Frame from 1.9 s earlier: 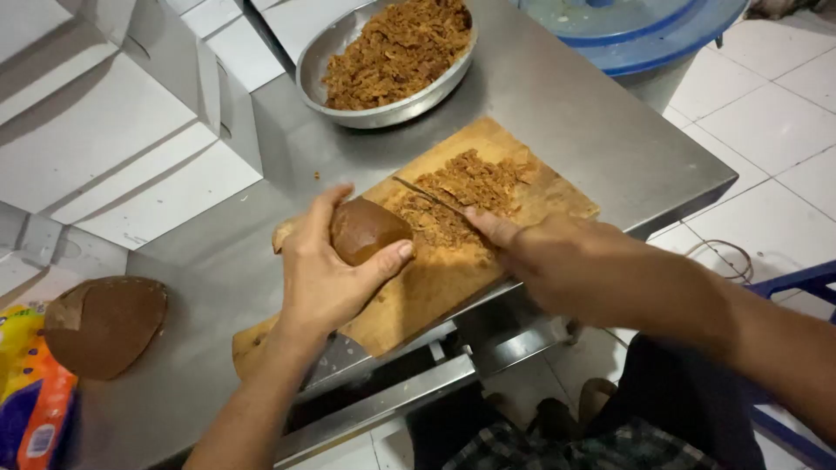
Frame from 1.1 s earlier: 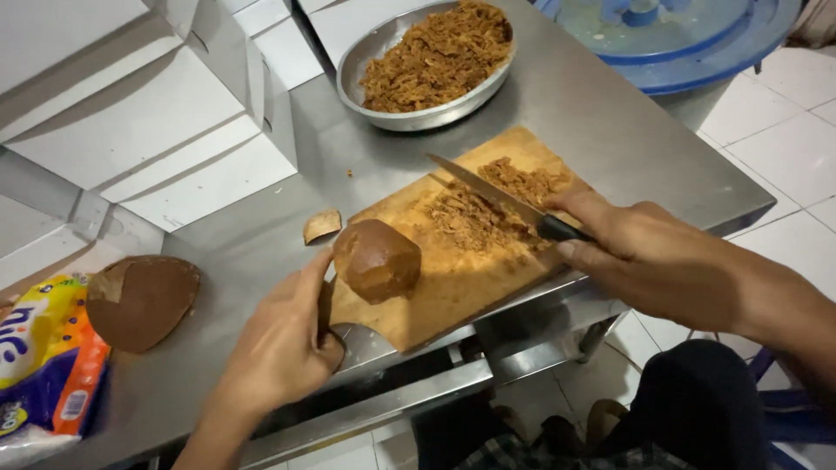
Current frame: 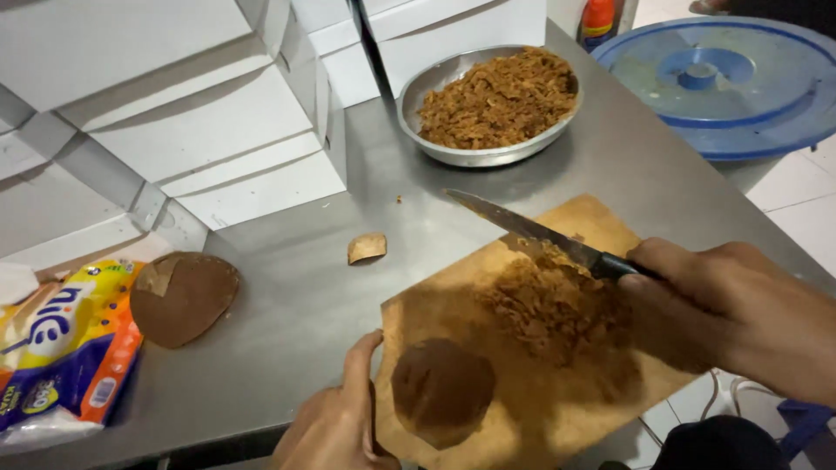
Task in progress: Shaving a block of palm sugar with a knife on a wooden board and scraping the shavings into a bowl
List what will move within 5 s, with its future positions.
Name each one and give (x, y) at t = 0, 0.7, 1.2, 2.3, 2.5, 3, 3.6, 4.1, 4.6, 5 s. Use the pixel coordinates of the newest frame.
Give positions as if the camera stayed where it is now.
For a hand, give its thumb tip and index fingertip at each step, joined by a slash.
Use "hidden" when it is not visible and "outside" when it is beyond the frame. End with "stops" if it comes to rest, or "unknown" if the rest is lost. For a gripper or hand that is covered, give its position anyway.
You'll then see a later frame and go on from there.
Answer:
wooden cutting board: (522, 342) (461, 229) (433, 168) (414, 167) (413, 167) (416, 215) (481, 278) (521, 287) stops
black-handled knife: (575, 251) (552, 162) (485, 146) (464, 124) (477, 105) (522, 62) (537, 91) (545, 119) (552, 141) (571, 143)
round palm sugar block: (441, 389) (392, 260) (379, 187) (372, 178) (370, 177) (343, 244) (402, 313) (459, 306) stops
left hand: (424, 459)/(385, 326) (377, 344)/(347, 257) (360, 277)/(332, 211) (363, 258)/(334, 217) (362, 259)/(333, 210) (337, 328)/(317, 252) (391, 384)/(360, 287) (409, 360)/(415, 294) (368, 246)/(359, 249) (399, 203)/(400, 187)
right hand: (622, 281)/(663, 315) (599, 192)/(593, 206) (515, 163)/(551, 182) (503, 135)/(511, 145) (503, 123)/(519, 134) (544, 77)/(558, 89) (564, 111)/(579, 107) (563, 125)/(585, 155) (577, 142)/(600, 176) (601, 150)/(635, 181)

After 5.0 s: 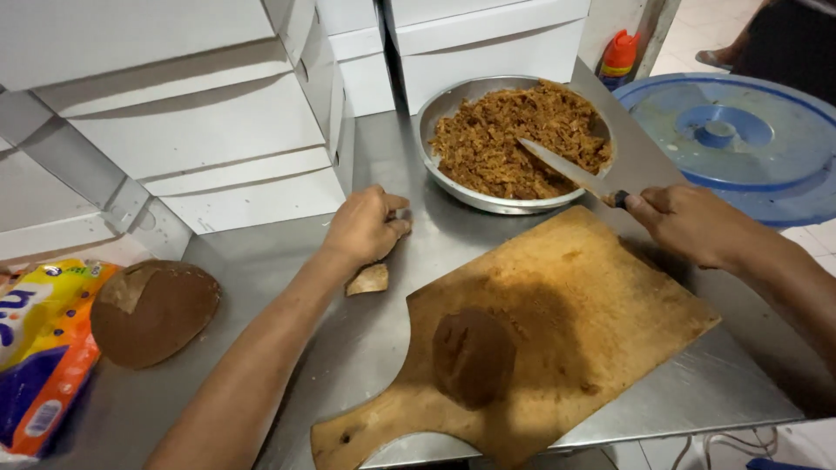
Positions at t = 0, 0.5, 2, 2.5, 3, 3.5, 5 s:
black-handled knife: (594, 187) (601, 192) (807, 234) (673, 318) (632, 333) (595, 357) (553, 315)
round palm sugar block: (474, 358) (474, 358) (474, 358) (474, 358) (479, 341) (503, 317) (543, 326)
left hand: (406, 224)/(408, 207) (393, 220)/(398, 227) (475, 205)/(437, 187) (483, 231)/(470, 227) (488, 385)/(499, 300) (513, 368)/(513, 281) (541, 289)/(549, 255)
right hand: (626, 199)/(656, 235) (631, 202)/(666, 243) outside (724, 381)/(737, 411) (678, 402)/(671, 385) (656, 426)/(672, 430) (605, 463)/(577, 325)

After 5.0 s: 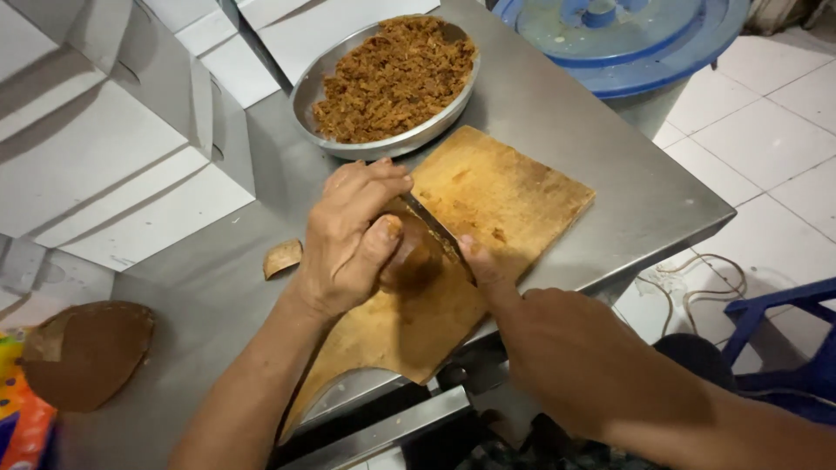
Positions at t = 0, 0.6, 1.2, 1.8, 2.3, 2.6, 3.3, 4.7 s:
black-handled knife: (447, 242) (455, 250) (455, 254) (445, 240) (453, 257) (465, 245) (453, 249) (454, 257)
round palm sugar block: (409, 255) (414, 255) (408, 257) (407, 249) (402, 253) (404, 233) (410, 243) (416, 248)
left hand: (387, 222)/(408, 188) (401, 221)/(413, 209) (414, 217)/(381, 246) (380, 229)/(392, 171) (402, 231)/(405, 192) (428, 223)/(389, 219) (396, 216)/(413, 188) (401, 210)/(418, 232)
right hand: (524, 356)/(470, 244) (533, 342)/(478, 246) (512, 324)/(470, 254) (498, 313)/(454, 225) (517, 317)/(466, 252) (491, 285)/(470, 230) (499, 306)/(453, 246) (486, 315)/(457, 256)

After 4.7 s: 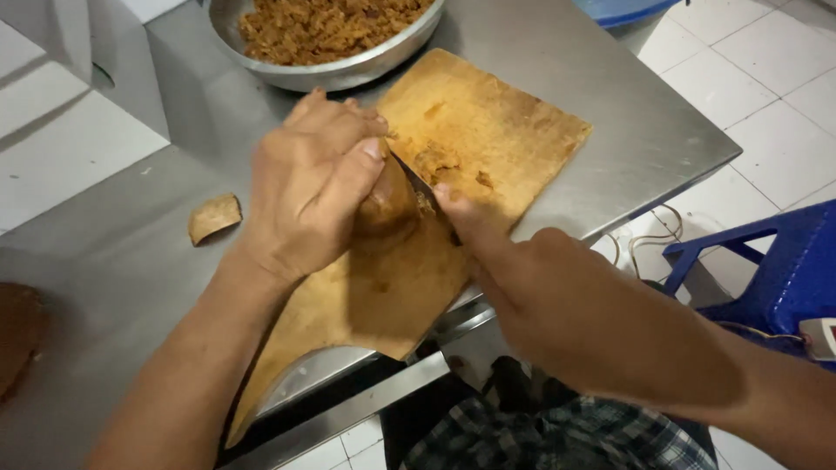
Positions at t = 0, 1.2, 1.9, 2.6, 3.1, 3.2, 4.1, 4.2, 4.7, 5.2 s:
black-handled knife: (435, 209) (432, 188) (436, 199) (427, 205) (454, 213) (468, 186) (447, 186) (448, 188) (459, 178) (447, 187)
round palm sugar block: (385, 200) (390, 208) (398, 208) (392, 206) (377, 185) (372, 190) (333, 196) (329, 197) (286, 181) (270, 172)
left hand: (368, 148)/(388, 179) (366, 131)/(379, 75) (384, 126)/(411, 119) (391, 142)/(358, 205) (426, 176)/(354, 110) (417, 210)/(368, 153) (366, 224)/(349, 150) (358, 219)/(341, 138) (248, 131)/(280, 130) (215, 115)/(247, 133)
right hand: (476, 277)/(438, 208) (470, 242)/(422, 149) (479, 267)/(437, 170) (508, 317)/(446, 209) (478, 247)/(440, 188) (505, 226)/(456, 161) (579, 262)/(474, 185) (562, 254)/(463, 178) (512, 236)/(467, 160) (513, 258)/(461, 179)

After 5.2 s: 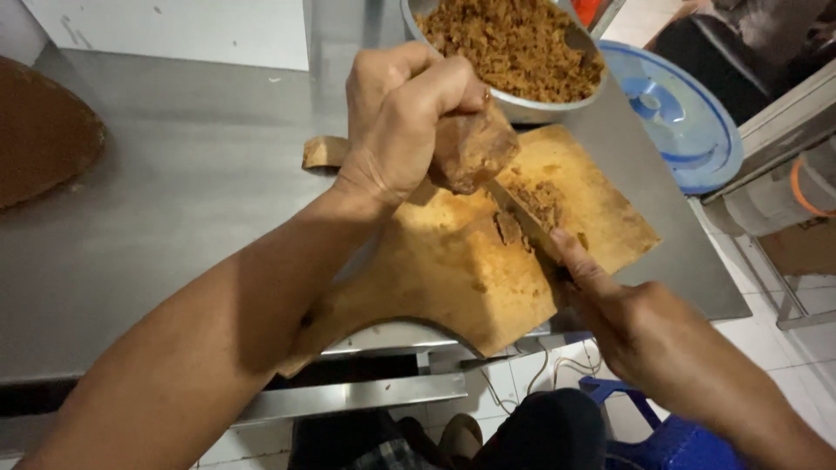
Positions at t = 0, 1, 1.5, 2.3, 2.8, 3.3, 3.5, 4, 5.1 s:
black-handled knife: (538, 235) (543, 240) (530, 241) (535, 249) (543, 238) (534, 240) (539, 247) (532, 248) (575, 228)
round palm sugar block: (470, 148) (467, 152) (471, 158) (473, 166) (468, 163) (467, 165) (467, 161) (467, 165) (463, 158)
left hand: (472, 83)/(473, 109) (467, 91)/(466, 110) (473, 101)/(464, 123) (477, 112)/(472, 125) (468, 110)/(462, 123) (465, 114)/(469, 121) (466, 109)/(469, 118) (467, 114)/(468, 121) (465, 101)/(464, 112)
right hand: (570, 318)/(552, 235) (581, 311)/(563, 226) (556, 299)/(537, 230) (558, 309)/(534, 238) (568, 306)/(550, 234) (559, 304)/(536, 226) (574, 325)/(557, 233) (580, 319)/(545, 240) (612, 299)/(590, 220)

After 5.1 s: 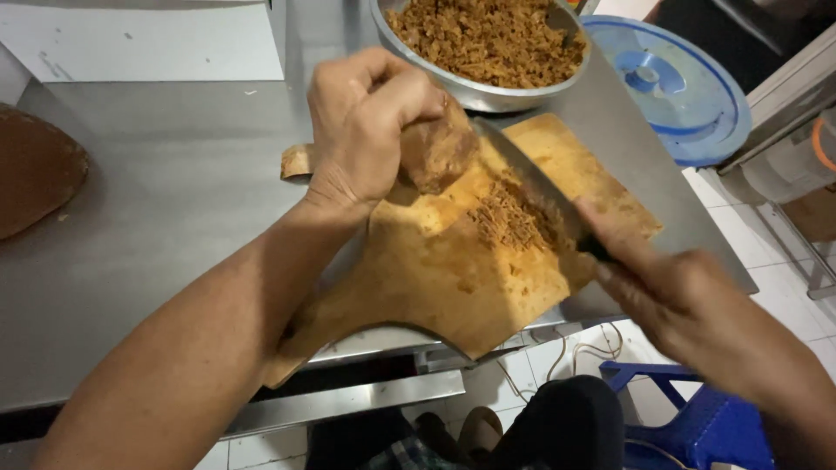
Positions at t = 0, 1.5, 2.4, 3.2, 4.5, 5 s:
black-handled knife: (564, 211) (556, 203) (573, 201) (557, 203) (622, 211) (587, 190)
round palm sugar block: (436, 149) (505, 199) (510, 193) (516, 192) (589, 197) (589, 197)
left hand: (431, 90)/(434, 102) (480, 232)/(507, 164) (508, 228)/(505, 146) (515, 225)/(510, 143) (602, 313)/(665, 234) (545, 214)/(546, 145)
right hand: (607, 281)/(580, 202) (584, 249)/(559, 196) (607, 258)/(581, 194) (588, 268)/(565, 199) (649, 266)/(617, 185) (609, 269)/(601, 199)

